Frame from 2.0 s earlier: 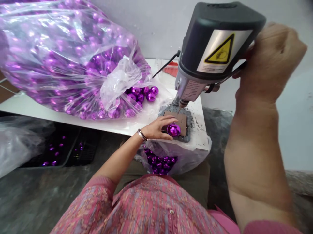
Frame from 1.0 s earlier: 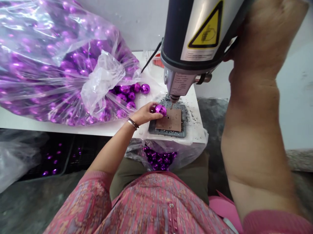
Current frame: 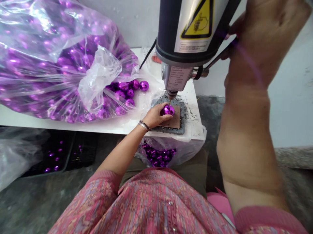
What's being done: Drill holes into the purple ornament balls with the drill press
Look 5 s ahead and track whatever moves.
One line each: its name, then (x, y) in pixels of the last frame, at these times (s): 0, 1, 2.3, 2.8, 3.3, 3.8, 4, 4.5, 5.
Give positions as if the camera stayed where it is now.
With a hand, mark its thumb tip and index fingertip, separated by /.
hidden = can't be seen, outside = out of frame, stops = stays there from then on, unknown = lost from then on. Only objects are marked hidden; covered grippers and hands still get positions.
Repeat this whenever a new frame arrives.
drill press lever with red grip: (230, 45) (208, 98) (235, 42) (231, 59) (227, 75) (223, 90) (218, 94) (217, 91) (232, 47)
shiny purple ornament ball: (144, 86) (144, 86) (153, 92) (163, 108) (168, 111) (168, 111) (168, 111) (169, 111) (164, 144)
left hand: (170, 116)/(169, 105) (170, 117)/(170, 106) (156, 96)/(153, 90) (166, 111)/(161, 107) (167, 118)/(167, 105) (168, 118)/(167, 104) (168, 118)/(167, 104) (169, 118)/(168, 106) (146, 106)/(147, 100)
right hand: outside/(254, 13) (220, 95)/(210, 97) outside/(243, 25) unknown

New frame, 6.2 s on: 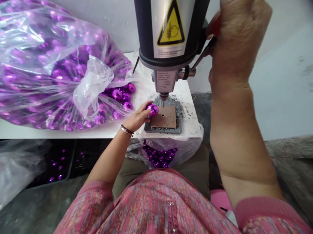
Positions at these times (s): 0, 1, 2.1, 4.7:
drill press lever with red grip: (211, 39) (212, 44) (204, 95) (209, 40)
shiny purple ornament ball: (153, 110) (164, 113) (164, 112) hidden
left hand: (152, 110)/(154, 102) (166, 118)/(165, 105) (167, 117)/(164, 107) (163, 118)/(163, 105)
right hand: outside/(226, 11) outside/(227, 19) (199, 91)/(196, 94) outside/(226, 11)

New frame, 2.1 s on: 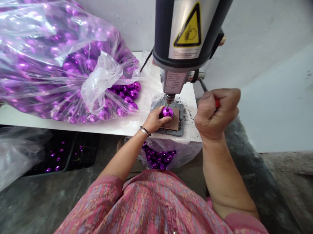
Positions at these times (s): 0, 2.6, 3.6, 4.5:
drill press lever with red grip: (211, 99) (222, 45) (210, 99) (224, 68)
shiny purple ornament ball: hidden (168, 113) (167, 114) (158, 156)
left hand: (170, 118)/(168, 108) (166, 119)/(167, 106) (167, 120)/(168, 107) (142, 108)/(143, 99)
right hand: (207, 94)/(203, 98) outside/(243, 17) (209, 100)/(203, 100) (254, 31)/(238, 58)

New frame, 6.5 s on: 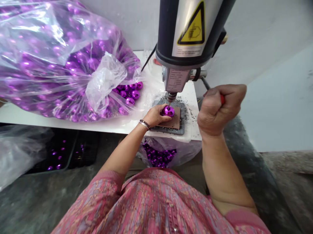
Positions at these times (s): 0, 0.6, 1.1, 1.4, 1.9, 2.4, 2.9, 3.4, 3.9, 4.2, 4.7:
drill press lever with red grip: (215, 96) (225, 64) (225, 66) (225, 68) (223, 70) (222, 70) (219, 74) (219, 90) (207, 103) (223, 67) (223, 72)
shiny purple ornament ball: (169, 112) (167, 113) (155, 157) hidden hidden hidden hidden hidden hidden hidden hidden
shiny purple ornament ball: hidden hidden hidden (142, 106) (156, 106) (165, 110) (170, 113) (168, 112) (166, 113) (164, 114) (162, 160)
left hand: (169, 118)/(170, 108) (168, 120)/(170, 108) (130, 102)/(129, 97) (143, 105)/(144, 100) (158, 109)/(157, 100) (168, 112)/(163, 105) (170, 119)/(169, 106) (170, 118)/(169, 107) (171, 119)/(169, 106) (170, 123)/(169, 108) (136, 108)/(135, 103)
right hand: (214, 91)/(208, 94) (255, 34)/(235, 62) (259, 30)/(232, 57) (256, 35)/(239, 60) (252, 43)/(234, 63) (249, 40)/(237, 62) (244, 53)/(229, 69) (214, 86)/(213, 91) (206, 101)/(203, 101) (248, 39)/(231, 64) (250, 44)/(232, 66)

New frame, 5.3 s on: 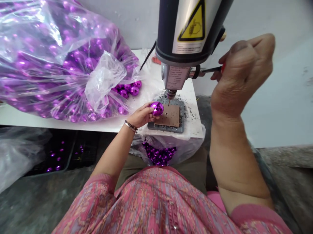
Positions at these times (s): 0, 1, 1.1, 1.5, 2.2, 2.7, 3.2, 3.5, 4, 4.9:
drill press lever with red grip: (222, 68) (222, 70) (219, 74) (221, 85) (211, 97) (223, 70) (222, 73) (221, 74) (220, 74) hidden
shiny purple ornament ball: (157, 109) (169, 110) (168, 111) (168, 110) (167, 110) (165, 116) (169, 156) hidden hidden hidden
shiny purple ornament ball: hidden hidden hidden hidden hidden hidden hidden (136, 88) (147, 95) (164, 109)
left hand: (156, 107)/(158, 103) (170, 115)/(168, 103) (169, 115)/(167, 102) (170, 116)/(168, 103) (170, 116)/(169, 105) (167, 123)/(168, 109) (139, 97)/(142, 92) (137, 94)/(134, 87) (150, 100)/(149, 89) (165, 115)/(165, 105)
right hand: (245, 43)/(235, 60) (242, 44)/(238, 60) (236, 54)/(235, 67) (219, 79)/(215, 86) (207, 99)/(204, 98) (248, 41)/(238, 56) (243, 51)/(230, 68) (239, 55)/(228, 68) (240, 57)/(226, 68) unknown

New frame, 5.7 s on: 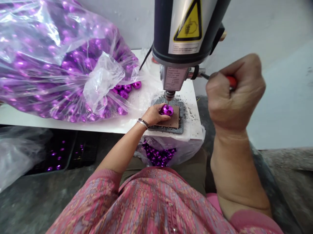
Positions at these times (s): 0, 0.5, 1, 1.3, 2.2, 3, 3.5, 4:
drill press lever with red grip: (223, 81) (212, 95) (214, 86) (221, 67) (219, 72) (220, 71) (221, 55) (223, 40)
shiny purple ornament ball: (167, 110) (168, 111) (168, 111) (166, 119) hidden hidden hidden hidden
shiny purple ornament ball: hidden hidden hidden hidden (131, 99) (159, 110) (163, 108) (167, 110)
left hand: (169, 117)/(169, 109) (169, 117)/(168, 105) (169, 117)/(168, 105) (164, 124)/(168, 109) (133, 103)/(131, 96) (160, 110)/(162, 103) (165, 114)/(164, 103) (168, 117)/(168, 106)
right hand: (218, 73)/(223, 82) (210, 92)/(206, 94) (224, 75)/(217, 87) (242, 36)/(234, 58) (236, 51)/(228, 70) (240, 44)/(234, 60) unknown

